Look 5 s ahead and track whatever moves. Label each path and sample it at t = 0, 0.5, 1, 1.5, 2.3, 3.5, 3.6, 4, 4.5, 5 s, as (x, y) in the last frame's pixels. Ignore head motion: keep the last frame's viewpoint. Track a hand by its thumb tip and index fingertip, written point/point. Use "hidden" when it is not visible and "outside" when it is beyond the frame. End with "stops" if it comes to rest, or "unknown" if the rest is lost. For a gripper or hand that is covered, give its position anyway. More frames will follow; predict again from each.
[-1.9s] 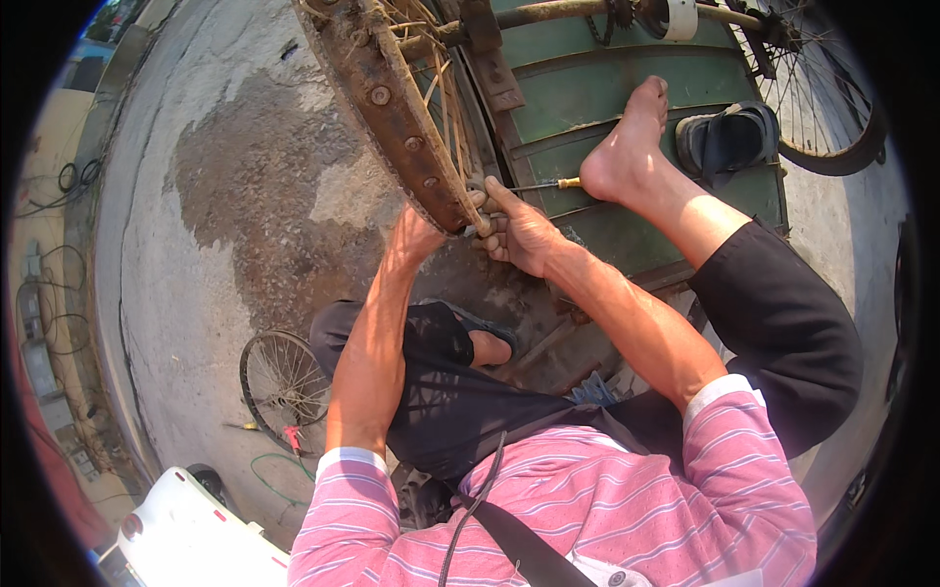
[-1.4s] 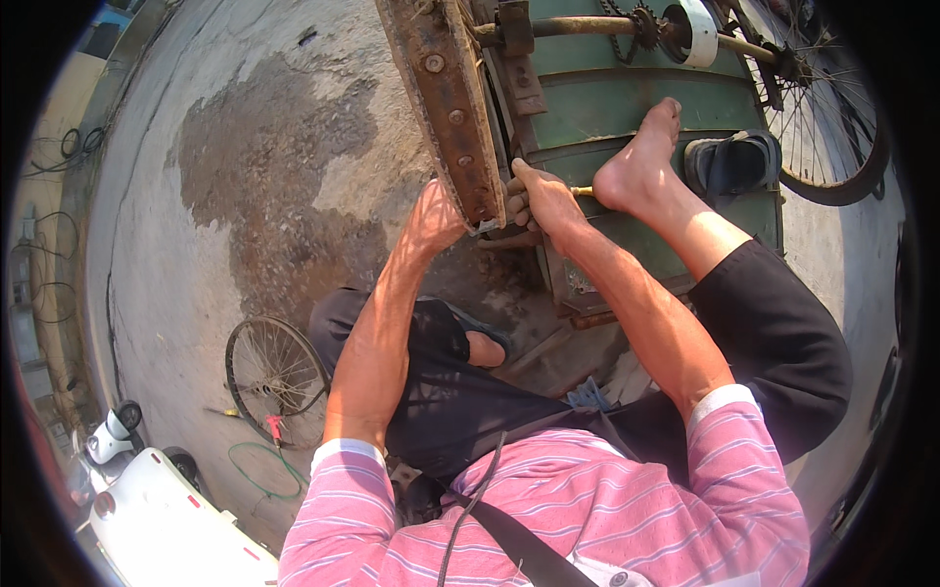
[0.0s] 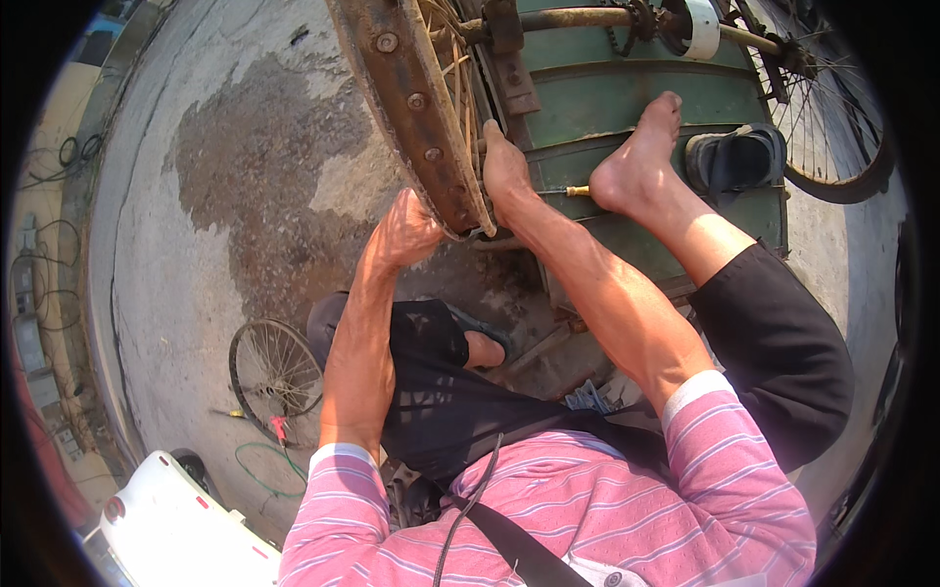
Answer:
rusty spoked wheel rim: (423, 85) (426, 88) (426, 87) (424, 86) (419, 79) (385, 79) stops
left hand: (465, 215)/(466, 198) (463, 214)/(466, 203) (465, 204)/(470, 189) (456, 206)/(464, 188) (474, 215)/(480, 178) (468, 213)/(466, 182) (467, 212)/(467, 183) (465, 197)/(469, 180) (459, 194)/(466, 177) (458, 189)/(464, 173)
right hand: (490, 122)/(471, 147) (488, 125)/(472, 147) (480, 137)/(478, 157) (481, 186)/(494, 193) (482, 194)/(486, 196) (471, 197)/(466, 198) (470, 198)/(464, 199) (481, 192)/(481, 195) (488, 186)/(485, 187) (490, 200)/(489, 187)

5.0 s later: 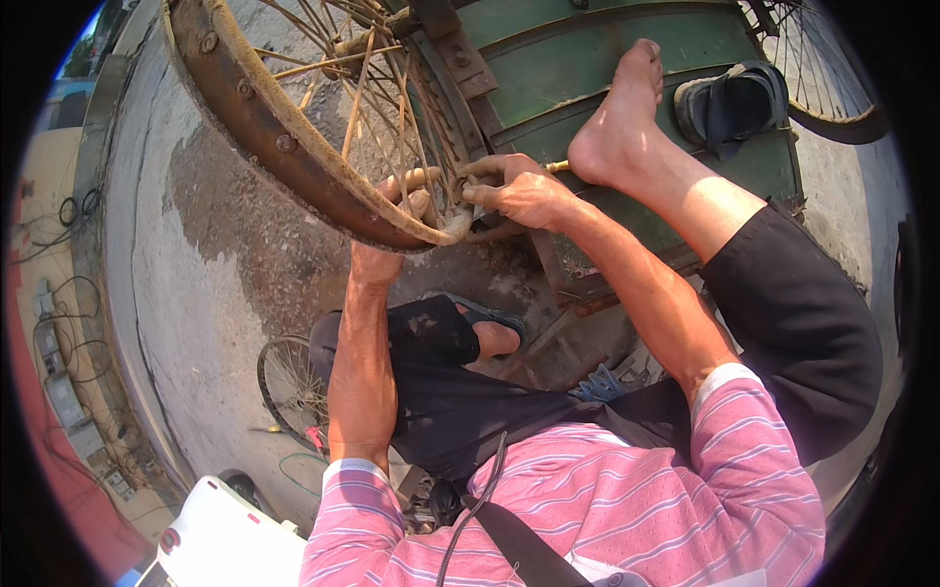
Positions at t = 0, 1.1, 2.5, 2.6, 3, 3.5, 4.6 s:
rusty spoked wheel rim: (323, 91) (322, 89) (334, 90) (334, 88) (346, 91) (352, 87) (337, 87)
small round metal spoke wrench: (466, 188) (449, 186) (461, 188) (462, 189) (469, 190) (458, 193) (438, 197)
left hand: (422, 192)/(429, 172) (420, 191)/(430, 174) (427, 195)/(434, 193) (429, 199)/(434, 197) (429, 211)/(433, 201) (435, 210)/(432, 206) (438, 215)/(433, 195)
right hand: (463, 194)/(464, 178) (446, 195)/(451, 181) (456, 186)/(458, 189) (453, 186)/(458, 190) (462, 187)/(465, 187) (457, 187)/(463, 188) (433, 197)/(444, 195)

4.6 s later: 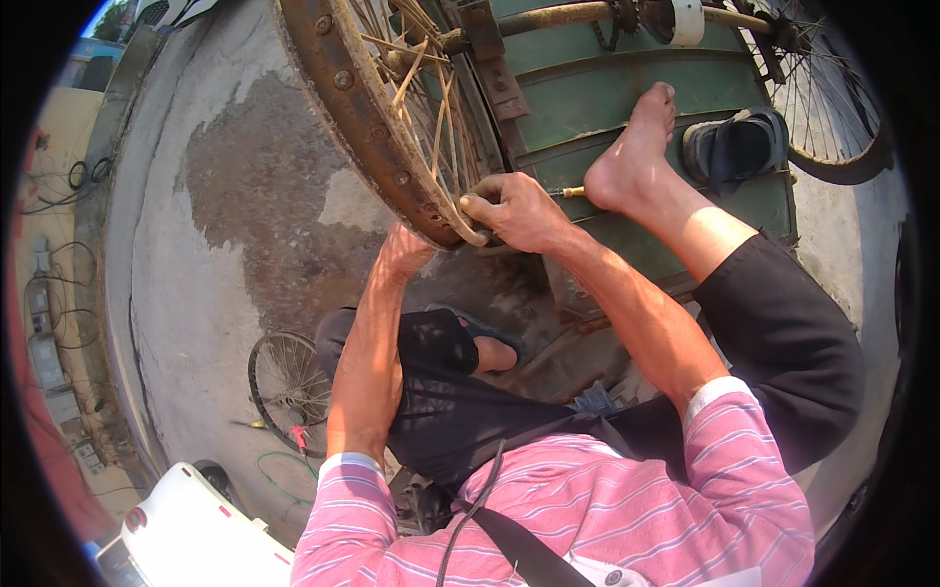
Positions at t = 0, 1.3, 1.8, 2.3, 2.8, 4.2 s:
rusty spoked wheel rim: (389, 88) (390, 81) (402, 91) (418, 89) (419, 85) (414, 56)
small round metal spoke wrench: (468, 204) (479, 204) (481, 204) (489, 202) (489, 199) (549, 135)
right hand: (466, 203)/(473, 204) (485, 196)/(487, 202) (485, 202)/(489, 201) (487, 200)/(492, 201) (484, 201)/(489, 185) (559, 128)/(555, 136)

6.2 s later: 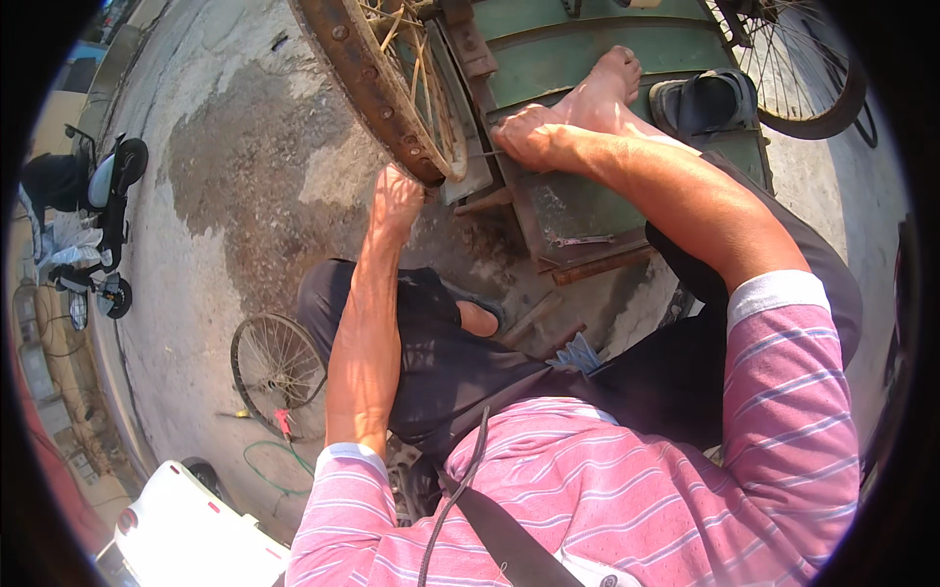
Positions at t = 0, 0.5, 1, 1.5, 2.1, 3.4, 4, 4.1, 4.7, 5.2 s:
rusty spoked wheel rim: (391, 51) (384, 57) (379, 70) (373, 69) (376, 64) (368, 58) (368, 65) (365, 71) (380, 52) (387, 55)
left hand: (436, 162)/(436, 169) (434, 167)/(435, 175) (429, 178)/(431, 187) (429, 174)/(430, 183) (432, 172)/(429, 175) (421, 155)/(425, 154) (440, 164)/(433, 159) (444, 163)/(436, 162) (354, 149)/(364, 140) (442, 184)/(432, 165)
right hand: (510, 150)/(513, 149) (505, 154)/(511, 149) (512, 157)/(509, 150) (512, 161)/(508, 152) (514, 160)/(513, 157) (515, 165)/(508, 157) (514, 164)/(504, 155) (514, 163)/(505, 155) (520, 157)/(525, 149) (526, 160)/(527, 153)

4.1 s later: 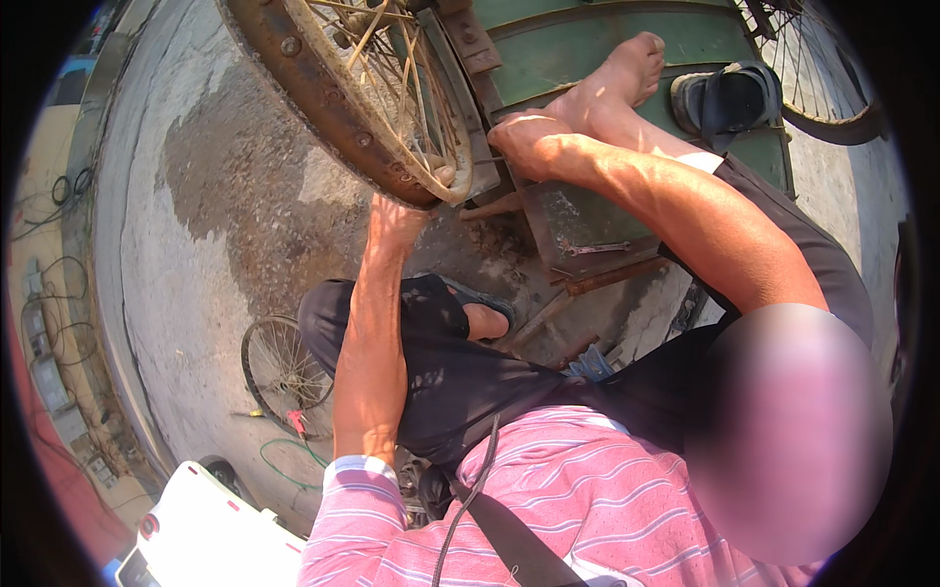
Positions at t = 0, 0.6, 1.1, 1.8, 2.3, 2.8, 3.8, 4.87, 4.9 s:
rusty spoked wheel rim: (360, 66) (372, 49) (382, 51) (385, 37) (365, 60) (365, 38) (355, 52) (368, 51) (368, 49)
left hand: (453, 167)/(444, 163) (348, 168)/(360, 152) (451, 197)/(440, 175) (451, 192)/(436, 166) (461, 200)/(452, 179) (449, 191)/(440, 172) (456, 194)/(445, 175) (463, 194)/(459, 177) (464, 195)/(461, 177)
right hand: (529, 158)/(519, 149) (536, 151)/(541, 143) (542, 154)/(543, 147) (524, 144)/(531, 142) (532, 152)/(524, 144) (536, 153)/(533, 148) (523, 158)/(515, 150) (528, 155)/(522, 148) (530, 154)/(524, 147)

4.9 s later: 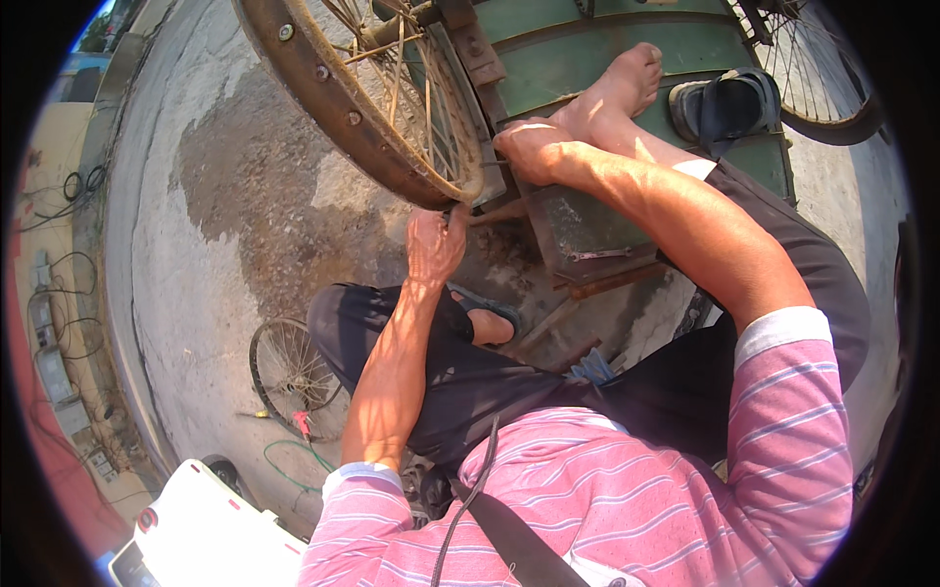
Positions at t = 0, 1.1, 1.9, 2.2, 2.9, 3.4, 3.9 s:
left hand: (463, 205)/(460, 189) (474, 189)/(458, 165) (475, 195)/(460, 170) stops

